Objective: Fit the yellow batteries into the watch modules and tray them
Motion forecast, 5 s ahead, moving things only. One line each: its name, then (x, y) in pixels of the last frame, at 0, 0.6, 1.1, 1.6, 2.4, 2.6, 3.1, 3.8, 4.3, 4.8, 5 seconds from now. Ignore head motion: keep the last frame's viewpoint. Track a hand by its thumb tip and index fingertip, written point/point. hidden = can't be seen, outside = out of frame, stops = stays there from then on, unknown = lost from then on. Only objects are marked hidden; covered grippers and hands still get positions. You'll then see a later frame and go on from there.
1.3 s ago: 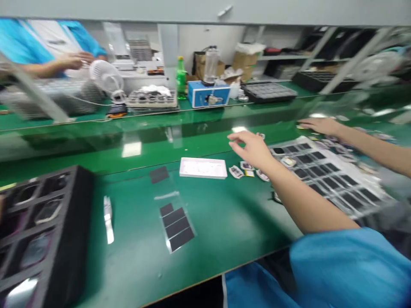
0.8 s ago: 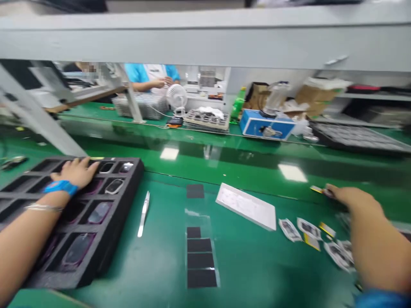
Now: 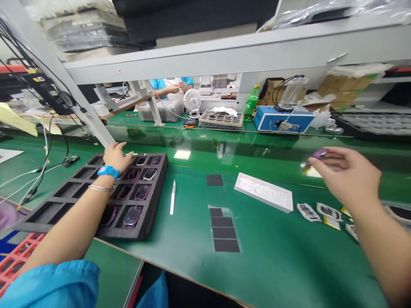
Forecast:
purple watch module with yellow battery: (319, 155) (240, 201) (232, 200) (232, 202) (234, 203) (232, 197) (233, 199) (235, 205) (240, 206) stops
left hand: (132, 151)/(125, 143) (243, 217)/(239, 188) (238, 209)/(230, 194) (239, 213)/(228, 197) (238, 211)/(230, 195) (235, 204)/(228, 190) (233, 202)/(230, 189) (238, 215)/(231, 197) (243, 217)/(234, 201) (242, 213)/(233, 201) (240, 211)/(232, 200)
right hand: (306, 160)/(316, 152) (234, 205)/(242, 197) (232, 207)/(230, 205) (234, 209)/(229, 209) (235, 207)/(234, 211) (252, 197)/(249, 198) (243, 199)/(242, 196) (238, 208)/(235, 210) (239, 204)/(236, 208) (238, 204)/(235, 206) (237, 204)/(232, 205)

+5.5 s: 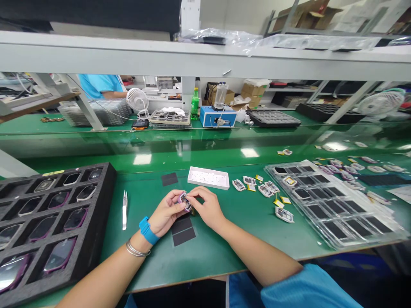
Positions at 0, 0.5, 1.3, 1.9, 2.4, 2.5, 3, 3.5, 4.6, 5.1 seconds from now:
purple watch module with yellow battery: (186, 201) (178, 196) (175, 191) (175, 195) (179, 197) (181, 198) (188, 206) (188, 208) (169, 199) (171, 200)
left hand: (188, 203)/(184, 195) (181, 197)/(176, 188) (180, 194)/(174, 187) (176, 192)/(173, 187) (182, 194)/(179, 191) (183, 197)/(181, 192) (190, 205)/(188, 197) (190, 207)/(189, 200) (172, 195)/(169, 192) (172, 196)/(170, 193)
right hand: (187, 197)/(187, 200) (181, 205)/(181, 194) (183, 202)/(184, 195) (188, 205)/(185, 191) (191, 195)/(188, 192) (190, 197)/(187, 192) (188, 196)/(186, 194) (186, 198)/(184, 196) (182, 205)/(179, 208) (181, 205)/(178, 208)

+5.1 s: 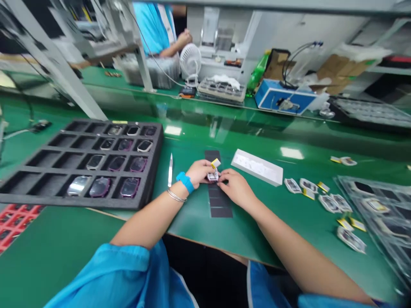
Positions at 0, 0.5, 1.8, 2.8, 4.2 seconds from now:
purple watch module with yellow battery: (213, 175) (212, 174) (219, 182) (219, 183) (221, 178)
left hand: (215, 171)/(214, 167) (213, 170)/(213, 167) (224, 177)/(222, 173) (224, 178)/(223, 175) (224, 176)/(226, 170)
right hand: (219, 182)/(215, 184) (217, 178)/(217, 183) (225, 182)/(230, 176) (224, 184)/(226, 183) (223, 179)/(220, 180)

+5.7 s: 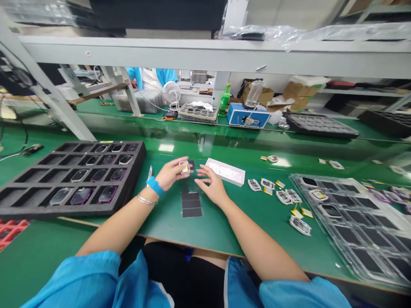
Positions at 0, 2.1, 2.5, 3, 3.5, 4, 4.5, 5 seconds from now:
purple watch module with yellow battery: (185, 168) hidden (87, 147) stops
silver watch module with yellow battery: (272, 159) (261, 154) (221, 155) (198, 177) stops
left hand: (190, 165)/(189, 159) (140, 155)/(145, 137) (196, 169)/(198, 165) (199, 179)/(202, 170) (203, 190)/(199, 173) (207, 189)/(199, 174) (206, 187)/(199, 173) (201, 181)/(199, 172)
right hand: (195, 181)/(197, 166) (253, 156)/(257, 157) (221, 161)/(219, 147) (202, 182)/(201, 178) (201, 182)/(200, 181) (202, 183)/(199, 183) (204, 181)/(203, 183) (216, 173)/(215, 173)

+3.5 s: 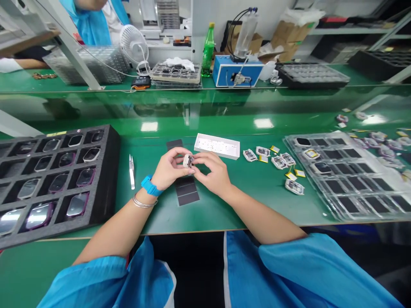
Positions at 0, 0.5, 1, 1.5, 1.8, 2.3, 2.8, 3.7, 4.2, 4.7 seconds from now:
silver watch module with yellow battery: (188, 161) (189, 160) (189, 160) (189, 161) (191, 163) (192, 162) (182, 159) (194, 171) (192, 173) (171, 159)
left hand: (196, 175)/(189, 155) (200, 173)/(189, 156) (200, 171)/(189, 155) (193, 166)/(189, 153) (195, 170)/(190, 155) (199, 171)/(192, 155) (182, 165)/(180, 149) (198, 174)/(196, 163) (198, 169)/(194, 165) (173, 154)/(171, 151)
right hand: (193, 165)/(191, 165) (194, 166)/(191, 167) (196, 163)/(195, 165) (208, 151)/(208, 151) (198, 161)/(198, 161) (198, 163)/(197, 167) (190, 176)/(192, 167) (195, 162)/(196, 156) (191, 163)/(192, 155) (182, 172)/(179, 173)

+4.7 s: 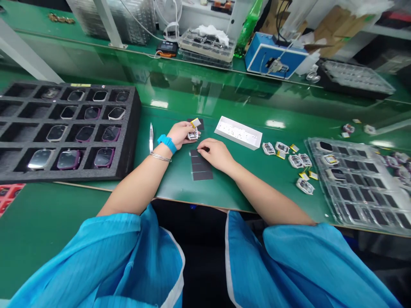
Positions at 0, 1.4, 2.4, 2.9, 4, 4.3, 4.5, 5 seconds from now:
silver watch module with yellow battery: (193, 134) (191, 139) (206, 148) (205, 148) (205, 148) (205, 149) (205, 149) (208, 148)
small black adhesive pad: (194, 153) hidden (210, 147) hidden hidden hidden hidden hidden
left hand: (195, 131)/(193, 128) (200, 138)/(194, 135) (211, 142)/(209, 139) stops
right hand: (200, 151)/(195, 152) (205, 149)/(204, 152) (212, 145)/(216, 137) (210, 147)/(214, 140) (209, 146)/(214, 142) (208, 148)/(213, 144) (208, 149)/(209, 147) (215, 139)/(215, 141)

